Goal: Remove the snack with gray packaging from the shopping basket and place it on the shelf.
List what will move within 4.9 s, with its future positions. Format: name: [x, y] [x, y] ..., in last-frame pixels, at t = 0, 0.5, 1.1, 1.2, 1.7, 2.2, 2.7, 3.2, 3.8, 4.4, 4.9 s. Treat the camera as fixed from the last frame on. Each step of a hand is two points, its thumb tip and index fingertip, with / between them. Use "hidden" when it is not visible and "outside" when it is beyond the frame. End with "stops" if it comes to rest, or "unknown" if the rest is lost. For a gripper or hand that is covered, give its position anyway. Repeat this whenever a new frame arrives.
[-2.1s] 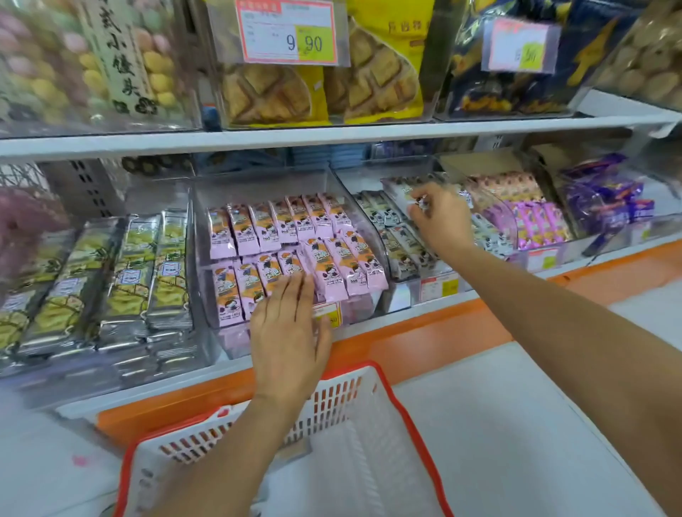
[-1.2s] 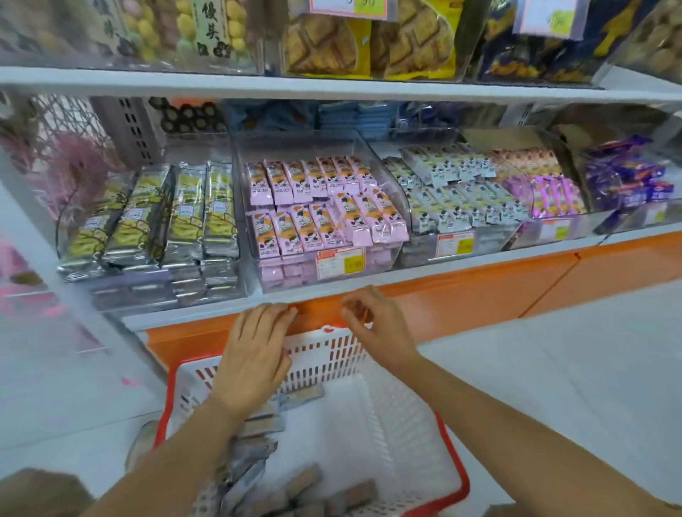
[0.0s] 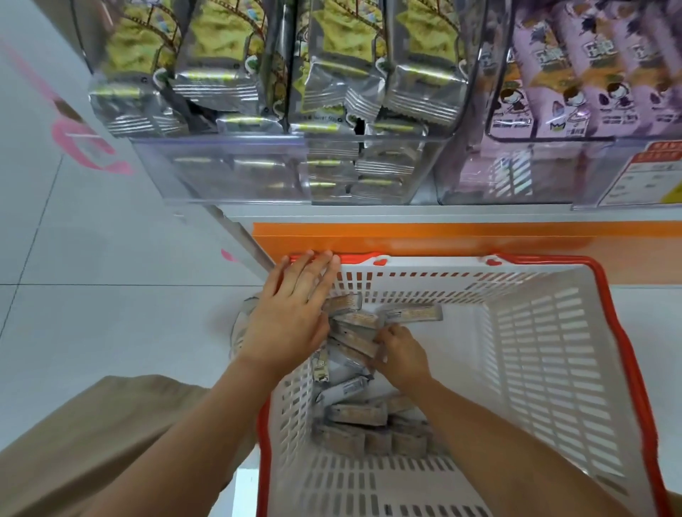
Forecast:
gray snack packet: [357, 342] [399, 332] [633, 307] outside outside outside outside stops
gray snack packet: [412, 313] [412, 313] [412, 313] [412, 313] [412, 313] [412, 313] [412, 313] [412, 313] [406, 316] [448, 337] [610, 345]
left hand: [322, 311]/[329, 259] [328, 313]/[331, 262] [630, 320]/[627, 283] outside outside/[662, 93] outside/[652, 97] [508, 285]/[538, 195] [337, 319]/[324, 275] [319, 313]/[320, 261] [333, 320]/[318, 266] [592, 343]/[605, 321]
right hand: [369, 359]/[375, 337] [406, 331]/[411, 311] [620, 376]/[666, 321] outside outside outside outside [436, 336]/[436, 309] [434, 357]/[427, 329] [445, 339]/[445, 310] [643, 348]/outside

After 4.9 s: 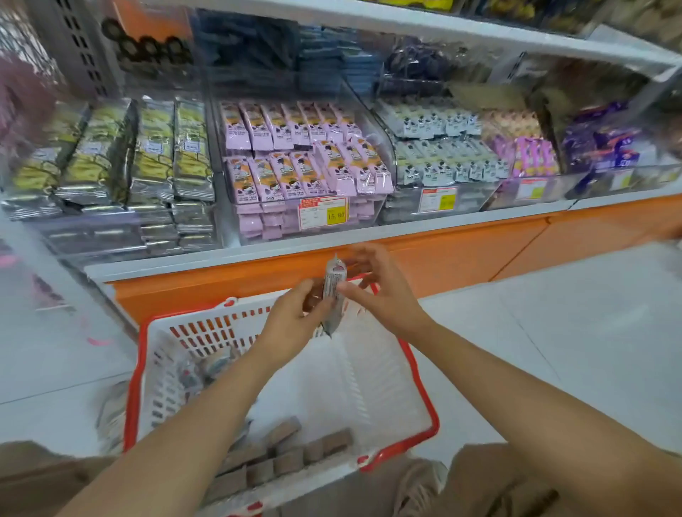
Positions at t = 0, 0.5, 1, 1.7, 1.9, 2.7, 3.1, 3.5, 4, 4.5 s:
gray snack packet: [334, 293] [417, 163] [390, 118] stops
gray snack packet: [236, 400] [236, 400] [236, 400] [236, 400] [236, 400] [236, 400] [234, 393] [266, 349] [312, 290] [392, 199]
left hand: [329, 296]/[334, 285] [339, 200]/[342, 183] [313, 208]/[301, 179] [286, 253]/[288, 210] [241, 315]/[245, 280] [179, 350]/[164, 315] [175, 350]/[163, 316] [179, 346]/[167, 319] [302, 295]/[316, 296] [354, 214]/[360, 202]
right hand: [338, 286]/[350, 252] [427, 196]/[437, 181] [393, 128]/[397, 119] [374, 203]/[367, 196] [314, 283]/[310, 277] [244, 399]/[246, 381] [245, 394]/[249, 384] [274, 342]/[275, 324] [320, 283]/[338, 249] [397, 238]/[413, 219]

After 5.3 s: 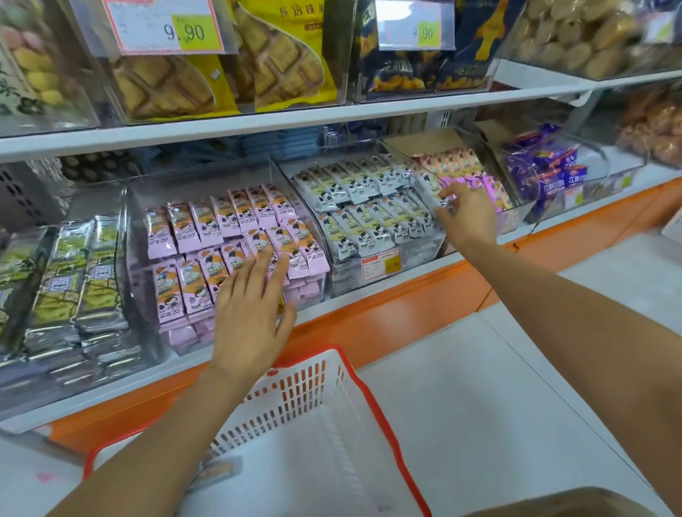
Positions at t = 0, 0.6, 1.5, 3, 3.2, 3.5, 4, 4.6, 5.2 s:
gray snack packet: outside outside outside [288, 346] [328, 296] [414, 206] [417, 198] stops
left hand: [291, 295]/[281, 258] [278, 316]/[273, 268] [143, 481]/[138, 436] [281, 367]/[285, 346] [297, 327]/[297, 298] [285, 309]/[276, 263] [279, 315]/[277, 268] [205, 426]/[211, 382] [143, 475]/[147, 428]
right hand: [437, 208]/[443, 194] [418, 225]/[417, 210] outside/[261, 499] [300, 396]/[307, 363] [351, 332]/[357, 310] [426, 228]/[433, 216] [430, 211]/[435, 195] [279, 402]/[273, 387] [231, 478]/[231, 453]

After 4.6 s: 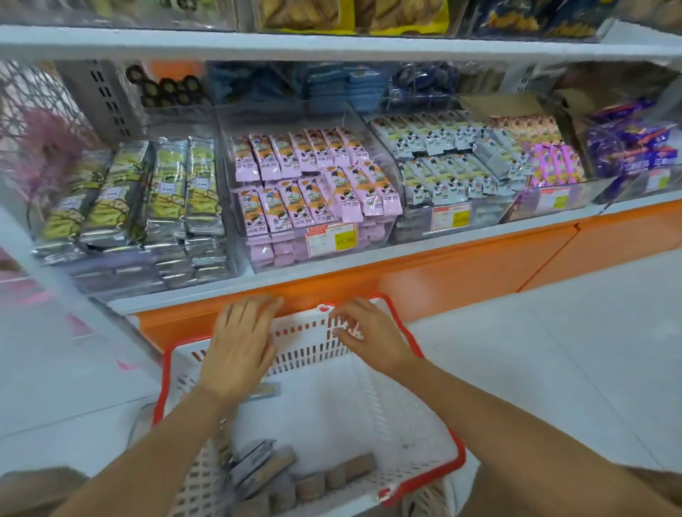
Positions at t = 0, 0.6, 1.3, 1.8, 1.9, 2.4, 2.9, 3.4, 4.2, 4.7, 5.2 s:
gray snack packet: [262, 391] [262, 391] [262, 398] [287, 358] [300, 350] [364, 282] [485, 165] [479, 161] hidden hidden hidden
gray snack packet: [266, 471] [266, 471] [266, 471] [266, 471] [266, 471] [266, 471] [266, 471] [266, 471] [266, 471] [260, 476] [266, 430]
left hand: [270, 339]/[278, 302] [209, 374]/[211, 338] [206, 374]/[208, 339] [267, 367]/[268, 347] [293, 358]/[293, 344] [364, 297]/[370, 291] [345, 247]/[339, 204] [338, 250]/[338, 205] [199, 396]/[183, 358] [201, 398]/[176, 355] [199, 399]/[175, 359]
right hand: [336, 330]/[331, 316] [274, 396]/[274, 376] [274, 403]/[272, 389] [288, 354]/[294, 332] [297, 340]/[305, 316] [377, 319]/[384, 295] [499, 184]/[505, 169] [481, 176]/[491, 159] [271, 430]/[271, 414] [286, 467]/[278, 448] [269, 434]/[274, 417]

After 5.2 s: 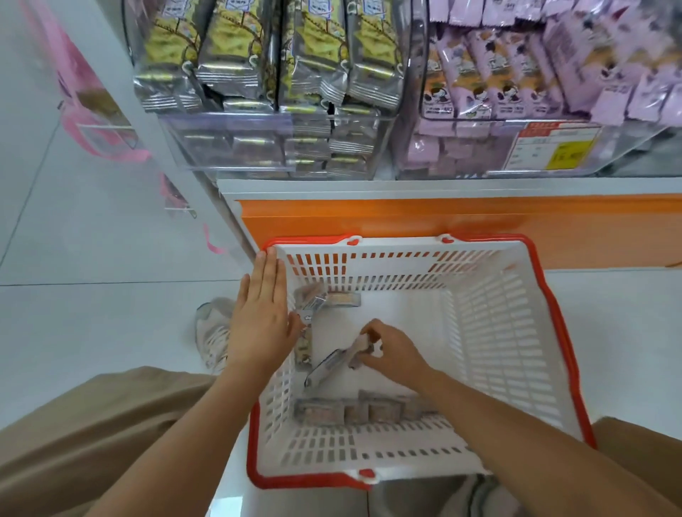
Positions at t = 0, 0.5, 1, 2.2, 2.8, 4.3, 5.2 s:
gray snack packet: [355, 351] [445, 292] [626, 207] outside stops
gray snack packet: [324, 368] [324, 368] [324, 368] [324, 368] [324, 368] [414, 290] outside
left hand: [296, 306]/[276, 258] [437, 300]/[436, 285] [654, 236]/[659, 220] [496, 207]/[515, 164] [296, 295]/[277, 248] [401, 287]/[420, 284] [680, 169]/[674, 134]
right hand: [356, 354]/[362, 338] [456, 276]/[460, 260] [677, 268]/outside [665, 173]/[660, 167] [363, 328]/[363, 312] [433, 290]/[432, 260] outside

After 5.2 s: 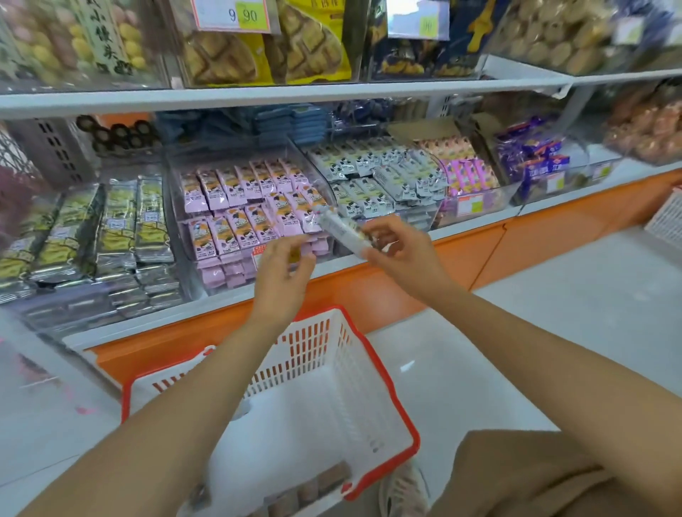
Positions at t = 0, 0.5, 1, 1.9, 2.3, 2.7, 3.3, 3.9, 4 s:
gray snack packet: [344, 230] [379, 183] [367, 189] [367, 189] [367, 189] [367, 189] [367, 189] hidden hidden
gray snack packet: hidden hidden hidden [185, 413] [195, 406] [229, 360] [314, 249] [358, 187] [358, 187]
left hand: [308, 251]/[307, 237] [282, 258]/[269, 227] [205, 350]/[204, 319] [152, 413]/[137, 382] [157, 421]/[143, 386] [239, 368]/[244, 367] [291, 270]/[299, 258] [271, 258]/[261, 234] [269, 259]/[261, 231]
right hand: [364, 250]/[363, 230] [382, 192]/[387, 181] [267, 312]/[267, 308] [196, 413]/[202, 405] [205, 392]/[220, 391] [220, 333]/[235, 332] [335, 272]/[336, 251] [368, 196]/[372, 185] [367, 196]/[372, 183]

